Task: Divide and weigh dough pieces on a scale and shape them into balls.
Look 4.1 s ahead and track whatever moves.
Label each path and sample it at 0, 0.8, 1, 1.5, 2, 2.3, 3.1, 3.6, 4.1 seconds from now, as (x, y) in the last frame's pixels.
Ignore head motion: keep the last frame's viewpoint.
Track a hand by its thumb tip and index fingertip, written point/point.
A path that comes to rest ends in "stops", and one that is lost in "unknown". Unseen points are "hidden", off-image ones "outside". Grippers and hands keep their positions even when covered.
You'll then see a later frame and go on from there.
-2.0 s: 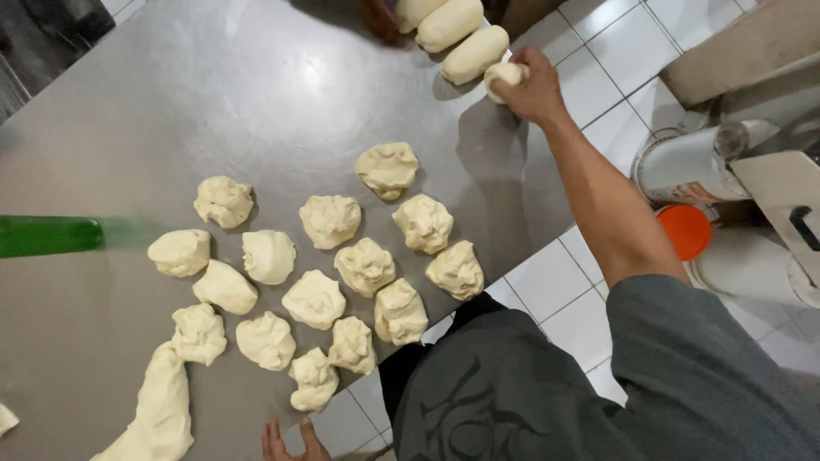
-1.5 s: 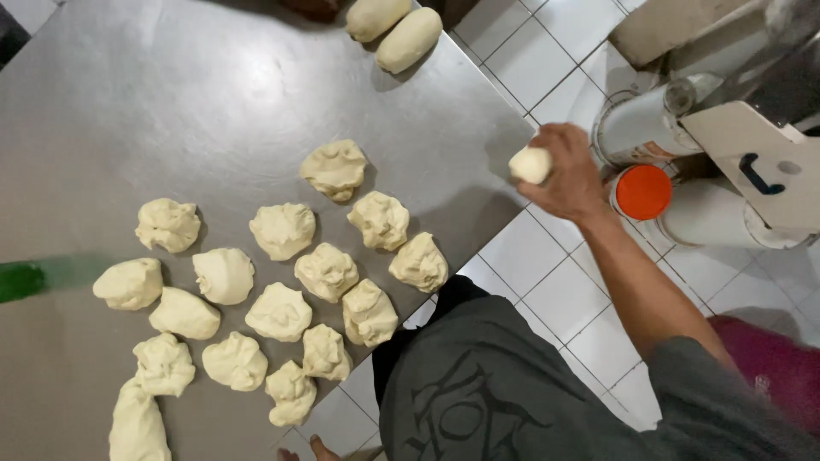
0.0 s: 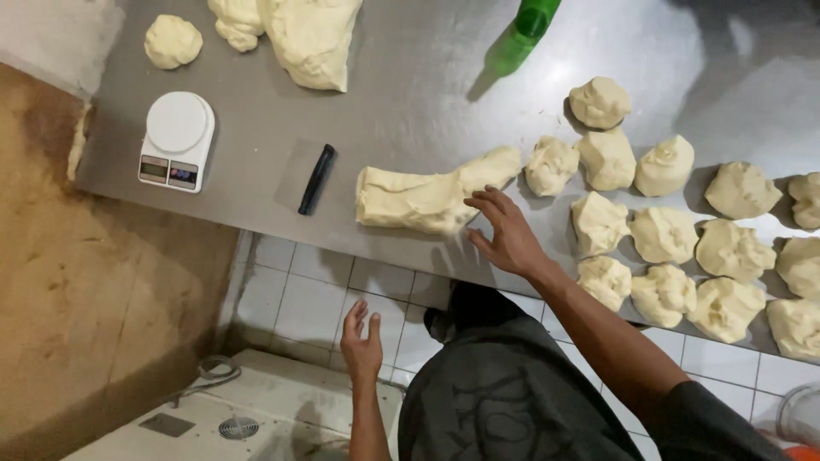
metal dough scraper with black handle: (311, 178) (286, 113) (289, 84) (395, 90) (371, 137) (358, 131) (361, 152) (366, 155) (356, 154)
long strip of dough: (436, 196) (436, 196) (436, 196) (399, 163) (414, 133) (382, 112) stops
cut dough portion: hidden hidden hidden hidden hidden (364, 169) (164, 96) (139, 110) (139, 110)
left hand: (376, 315)/(363, 301) (337, 194)/(336, 180) (321, 173)/(323, 155) (358, 184)/(355, 119) (359, 186)/(366, 129) (353, 188)/(361, 145) (162, 106)/(149, 72) (267, 147)/(270, 127) (381, 197)/(387, 186)
right hand: (470, 231)/(471, 198) (282, 127)/(308, 133) (297, 100)/(317, 103) (416, 111)/(420, 106) (382, 163)/(411, 153) (369, 162)/(387, 154) (377, 171)/(405, 167) (386, 168)/(404, 167) (381, 168)/(399, 159)

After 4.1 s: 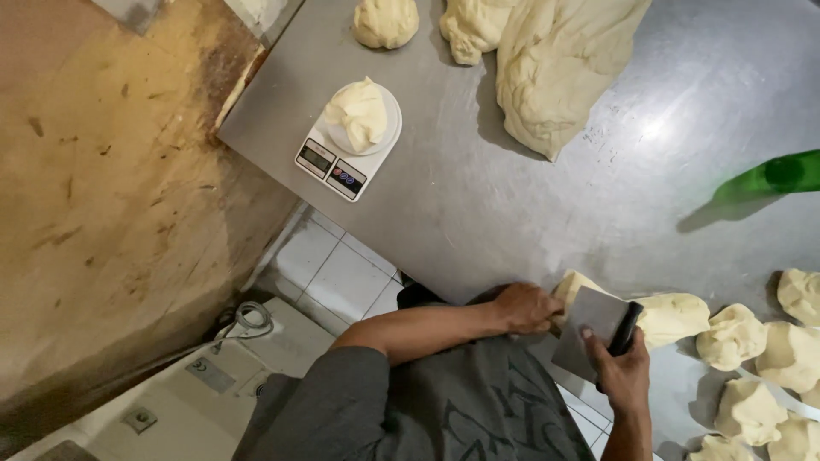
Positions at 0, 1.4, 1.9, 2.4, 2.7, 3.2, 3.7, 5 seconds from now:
metal dough scraper with black handle: (597, 334) (600, 307) (576, 310) (563, 285) (566, 289) (598, 297) (599, 311) (590, 308)
left hand: (549, 323)/(557, 312) (560, 302)/(560, 287) (547, 296)/(543, 289) (527, 269)/(523, 265) (373, 122)/(367, 109) (539, 278)/(544, 261) (564, 299)/(554, 296) (561, 292)/(561, 285)
right hand: (590, 329)/(607, 322) (589, 299)/(603, 292) (564, 309)/(588, 310) (549, 284)/(575, 289) (556, 283)/(577, 289) (592, 292)/(605, 282) (596, 305)/(613, 298) (585, 300)/(601, 299)

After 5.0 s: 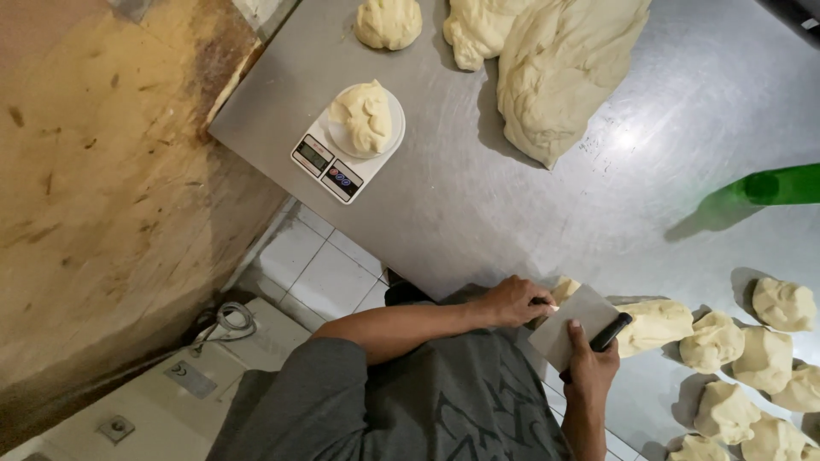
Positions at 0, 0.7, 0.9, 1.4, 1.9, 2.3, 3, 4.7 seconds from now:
metal dough scraper with black handle: (578, 329) (574, 326) (578, 328) (592, 337) (604, 349) (601, 364) (551, 315) (574, 341)
cut dough portion: (361, 118) (361, 118) (361, 118) (361, 118) (361, 118) (361, 118) (361, 118) (465, 147)
left hand: (553, 311)/(552, 304) (547, 293)/(544, 282) (522, 260)/(516, 260) (449, 169)/(447, 160) (484, 194)/(477, 169) (541, 338)/(554, 321) (528, 303)/(527, 297) (412, 183)/(414, 149)
right hand: (575, 322)/(589, 321) (571, 320)/(586, 320) (573, 320)/(587, 322) (588, 329)/(607, 326) (602, 341)/(616, 343) (597, 356)/(615, 355) (542, 309)/(559, 321) (576, 339)/(581, 347)

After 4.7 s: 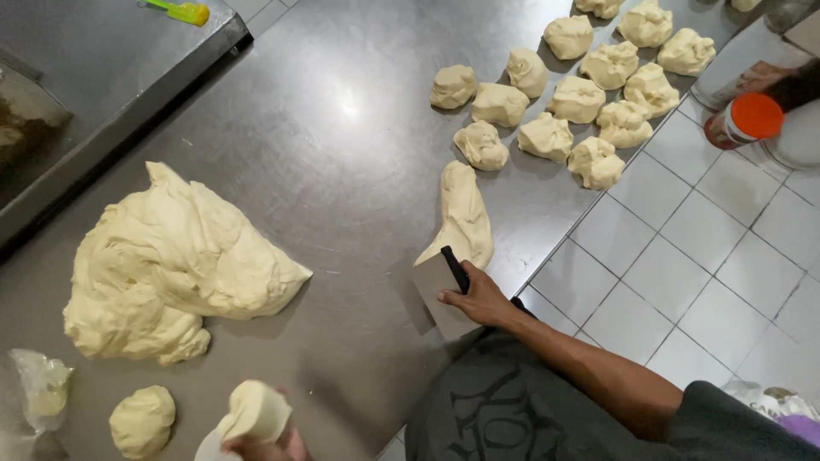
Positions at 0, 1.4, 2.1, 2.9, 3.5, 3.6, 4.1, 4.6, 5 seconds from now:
metal dough scraper with black handle: (446, 291) (649, 150) (634, 136) (479, 224) (497, 206) (502, 184) (503, 163) (411, 284) (430, 295)
long strip of dough: (464, 220) (464, 220) (464, 220) (464, 220) (464, 220) (464, 220) (464, 220) (405, 295) (350, 358)
cut dough portion: (255, 414) (547, 155) stops
cut dough portion: (480, 145) (529, 149) (506, 125) (479, 117) stops
cut dough portion: hidden hidden hidden (476, 234) (353, 370) (292, 445) outside stops
left hand: (298, 445)/(267, 440) (542, 160)/(547, 136) (538, 144)/(522, 107) (494, 262)/(457, 229) (397, 356)/(343, 342) (341, 413)/(271, 417) (308, 433)/(257, 419) (442, 334)/(416, 308) (345, 419)/(319, 417)
right hand: (440, 294)/(454, 279) (642, 145)/(651, 145) (626, 135)/(637, 129) (488, 236)/(490, 210) (491, 202)/(494, 193) (495, 178)/(499, 170) (499, 155)/(502, 158) (403, 271)/(380, 282) (427, 294)/(423, 283)

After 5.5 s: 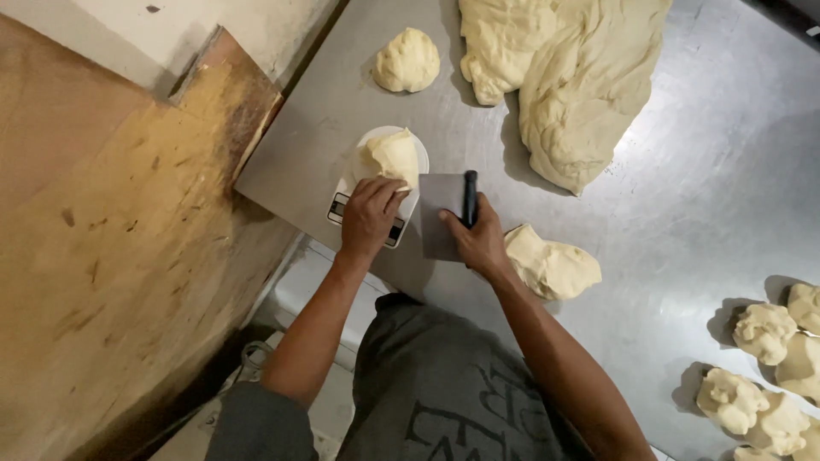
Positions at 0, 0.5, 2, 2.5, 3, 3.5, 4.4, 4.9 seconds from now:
metal dough scraper with black handle: (447, 215) (427, 179) (507, 277) (496, 271) (428, 242) (432, 220) (554, 283) (559, 293)
cut dough portion: (393, 158) (393, 158) (393, 158) (393, 158) (393, 158) (393, 158) (393, 158) (427, 162)
left hand: (403, 193)/(400, 182) (440, 221)/(443, 208) (480, 253)/(482, 243) (415, 228)/(406, 216) (396, 227)/(394, 214) (456, 251)/(452, 243) (467, 252)/(474, 213) (422, 161)/(396, 127)
right hand: (441, 212)/(459, 208) (417, 189)/(427, 187) (499, 276)/(518, 275) (489, 271)/(510, 270) (426, 243)/(445, 231) (464, 210)/(442, 229) (550, 277)/(563, 273) (560, 289)/(574, 283)

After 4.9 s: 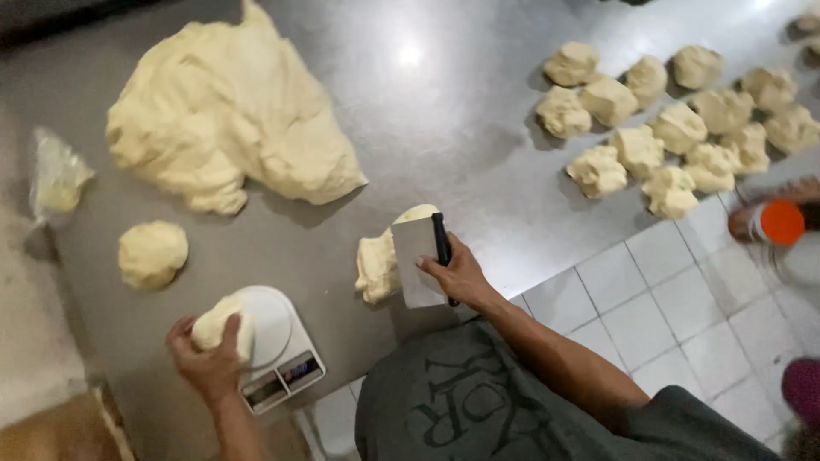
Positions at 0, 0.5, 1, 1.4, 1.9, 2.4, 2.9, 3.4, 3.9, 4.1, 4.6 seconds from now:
metal dough scraper with black handle: (424, 260) (593, 261) (771, 337) (747, 272) (476, 221) (412, 212) (421, 217) (423, 224) (428, 219) (444, 209) (437, 228)
long strip of dough: (384, 257) (384, 257) (384, 257) (384, 257) (429, 224) (427, 206) stops
cut dough portion: (223, 327) (411, 266) (717, 260) (657, 210) stops
cut dough portion: hidden hidden hidden hidden hidden (407, 239) (390, 251) (292, 290) (271, 304) stops
left hand: (233, 315)/(189, 318) (448, 265)/(434, 242) (770, 265)/(787, 251) (709, 238)/(699, 207) (432, 268)/(399, 214) (412, 269)/(393, 227) (393, 269)/(371, 244) (288, 319)/(269, 294) (436, 270)/(414, 259) (437, 254)/(420, 242) (370, 264)/(352, 251)
right hand: (418, 260)/(426, 240) (595, 256)/(600, 251) (772, 329)/(775, 332) (746, 264)/(754, 259) (473, 226)/(481, 207) (415, 225)/(427, 205) (414, 226)/(432, 206) (414, 229)/(431, 207) (422, 216)/(422, 213) (439, 207)/(439, 205) (428, 227)/(431, 217)

